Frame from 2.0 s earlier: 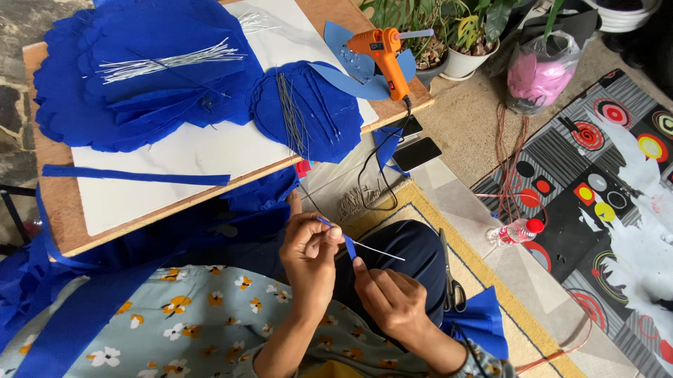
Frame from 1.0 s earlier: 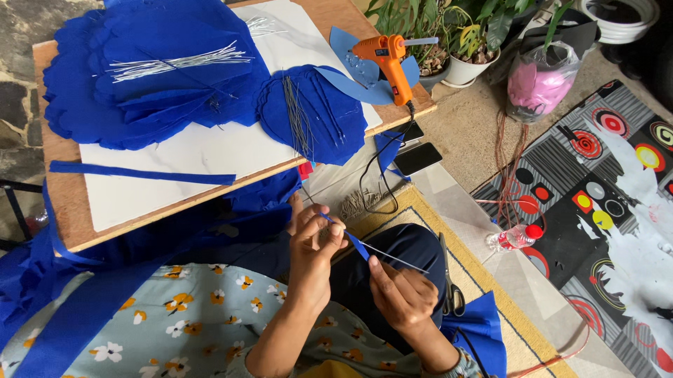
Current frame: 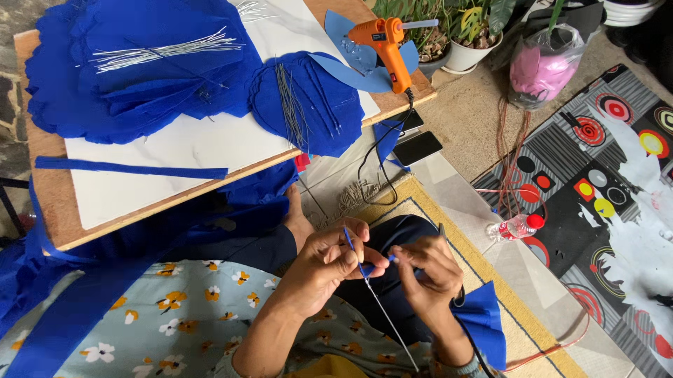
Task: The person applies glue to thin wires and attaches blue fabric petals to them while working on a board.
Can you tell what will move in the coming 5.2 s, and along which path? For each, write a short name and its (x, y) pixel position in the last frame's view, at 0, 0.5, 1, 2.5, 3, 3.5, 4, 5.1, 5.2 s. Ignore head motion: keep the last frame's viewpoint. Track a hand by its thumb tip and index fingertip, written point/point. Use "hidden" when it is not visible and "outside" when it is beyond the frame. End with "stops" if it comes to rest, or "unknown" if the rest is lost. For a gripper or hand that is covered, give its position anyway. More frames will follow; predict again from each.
thin metal wire, partly wrapped in blue: (374, 294) (378, 308) (374, 288) (371, 265) (381, 307) (383, 311) (382, 290) (365, 253) (365, 252)
short blue fabric strip: (376, 266) (377, 285) (377, 268) (368, 259) (377, 286) (377, 287) (376, 273) (369, 255) (368, 255)
left hand: (363, 253)/(364, 254) (372, 269)/(370, 274) (365, 252)/(364, 259) (358, 240)/(360, 245) (372, 268)/(378, 251) (376, 267)/(377, 267) (367, 253)/(364, 261) (351, 229)/(348, 240) (351, 230)/(347, 240)
right hand: (397, 256)/(394, 256) (382, 266)/(386, 291) (389, 268)/(392, 267) (378, 267)/(380, 258) (421, 255)/(400, 253) (383, 286)/(377, 287) (386, 279)/(383, 278) (373, 259)/(371, 257) (371, 258)/(369, 258)

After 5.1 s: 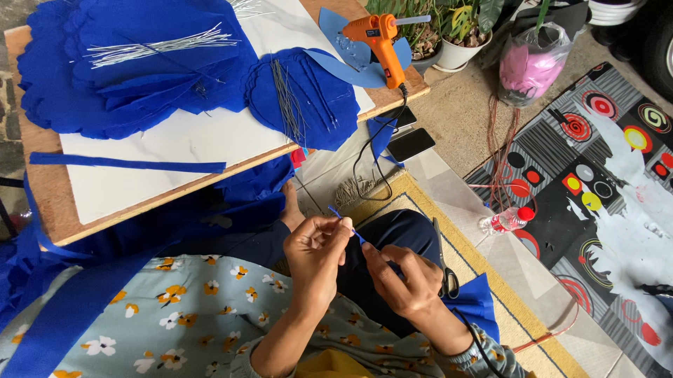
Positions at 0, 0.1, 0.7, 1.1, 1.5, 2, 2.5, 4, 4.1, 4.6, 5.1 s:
short blue fabric strip: (366, 245) (365, 245) (384, 243) (370, 241) (370, 241) (365, 234) (369, 240) stops
left hand: (348, 220)/(345, 231) (348, 221)/(344, 231) (355, 221)/(354, 221) (354, 222)/(350, 221) (348, 219)/(344, 221) (348, 218)/(345, 217) (352, 225)/(346, 226) (358, 225)/(353, 221) (356, 225)/(352, 220) (362, 229)/(360, 223) (356, 226)/(351, 221)

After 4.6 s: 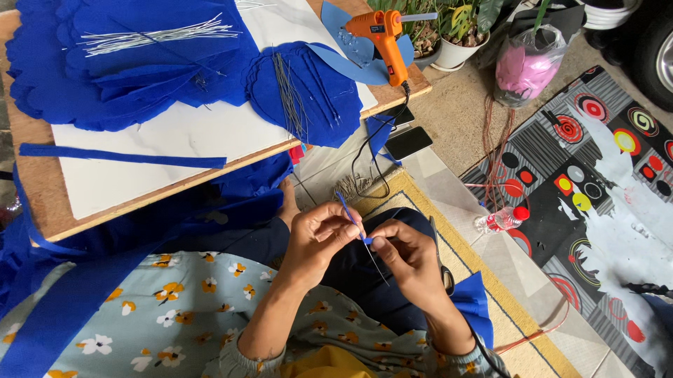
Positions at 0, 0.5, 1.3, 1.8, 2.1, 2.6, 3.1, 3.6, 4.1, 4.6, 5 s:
thin metal wire, partly wrapped in blue: (363, 237) (365, 232) (362, 228) (361, 232) (283, 214) (389, 253) (408, 318) (447, 333) (435, 279) (384, 240) (316, 193)
short blue fabric strip: (369, 242) (371, 239) (372, 237) (376, 242) (317, 262) (397, 263) (418, 329) (471, 364) (450, 298) (405, 259) (334, 210)
left hand: (363, 226)/(362, 220) (358, 223)/(352, 218) (343, 207)/(345, 217) (340, 205)/(343, 218) (270, 181)/(270, 181) (374, 249)/(381, 242) (417, 318)/(412, 318) (450, 334)/(441, 336) (431, 274)/(421, 274) (387, 246)/(381, 242) (321, 197)/(323, 201)
right hand: (375, 238)/(369, 240) (372, 245)/(373, 240) (374, 242)/(375, 242) (369, 242)/(368, 245) (369, 276)/(359, 287) (398, 266)/(398, 270) (428, 327)/(414, 315) (457, 360)/(454, 347) (461, 314)/(465, 315) (393, 264)/(389, 263) (347, 203)/(333, 193)

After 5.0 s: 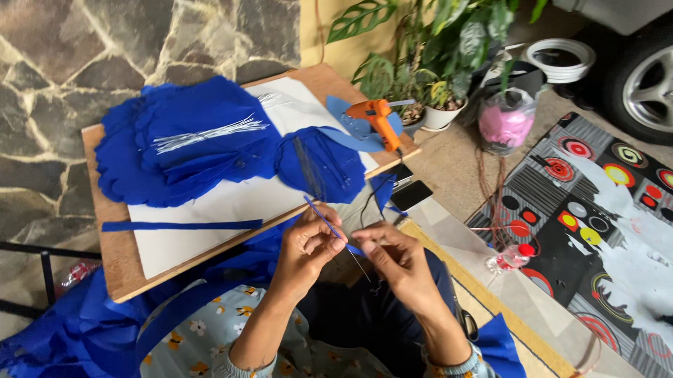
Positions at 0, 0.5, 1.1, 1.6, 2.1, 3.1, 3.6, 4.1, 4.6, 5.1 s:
thin metal wire, partly wrapped in blue: (340, 237) (305, 225) (304, 224) (321, 226) (316, 226) (319, 228) (315, 228) (325, 238) (318, 230) (318, 230)
short blue fabric strip: (354, 250) (336, 237) (326, 230) (338, 234) (329, 236) (335, 249) (325, 238) (336, 248) stops
left hand: (344, 240)/(345, 244) (314, 227)/(316, 230) (307, 223)/(309, 228) (325, 231)/(325, 235) (320, 226)/(322, 237) (323, 231)/(318, 236) (319, 227)/(312, 246) (326, 239)/(329, 238) (324, 234)/(314, 236) (325, 230)/(308, 240)
right hand: (365, 242)/(352, 236) (353, 219)/(340, 216) (438, 230)/(436, 234) (330, 238)/(326, 234) (329, 235)/(325, 235) (329, 247)/(329, 241) (329, 245)/(330, 241) (333, 255)/(337, 256) (330, 254)/(330, 252) (329, 251)/(328, 248)

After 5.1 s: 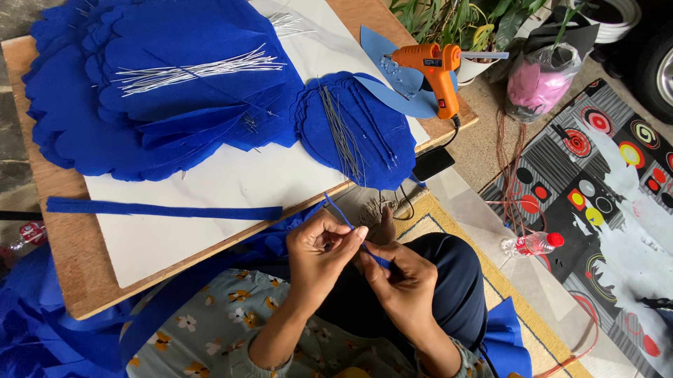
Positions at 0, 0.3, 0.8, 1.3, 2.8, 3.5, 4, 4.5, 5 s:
thin metal wire, partly wrapped in blue: (353, 229) (355, 229) (366, 234) (359, 221) (359, 221) (362, 221) (358, 218) (353, 216) (368, 224)
short blue fabric strip: (375, 257) (370, 251) (382, 253) (380, 251) (375, 248) (376, 243) (375, 238) (375, 237) (395, 251)
left hand: (363, 230)/(341, 243) (364, 229)/(345, 249) (371, 246)/(369, 245) (366, 231)/(358, 232) (368, 236)/(365, 236) (369, 227)/(361, 230) (367, 224)/(356, 232) (366, 223)/(357, 231) (373, 230)/(367, 229)
right hand: (366, 257)/(365, 252) (367, 252)/(369, 249) (373, 255)/(371, 261) (378, 254)/(371, 252) (384, 250)/(371, 248) (380, 252)/(376, 246) (382, 247)/(376, 240) (365, 249)/(375, 235) (382, 243)/(380, 247)

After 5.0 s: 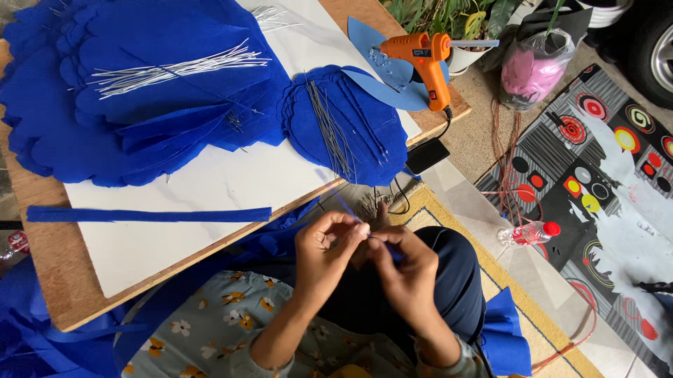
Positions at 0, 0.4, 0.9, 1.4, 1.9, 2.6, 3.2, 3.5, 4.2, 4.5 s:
thin metal wire, partly wrapped in blue: (359, 222) (353, 217) (345, 211) (346, 215) (359, 217) (349, 210) (347, 211) (361, 211) (350, 210) (343, 209)
short blue fabric strip: (387, 248) (388, 244) (377, 246) (366, 237) (391, 248) (381, 244) (367, 239) (397, 245) (373, 236) (368, 233)
right hand: (374, 241)/(372, 244) (374, 243)/(368, 249) (368, 247)/(363, 238) (365, 244)/(365, 239) (377, 242)/(376, 245) (372, 248)/(368, 238) (368, 248)/(369, 243) (378, 241)/(379, 242) (368, 235)/(366, 231) (371, 233)/(374, 238)

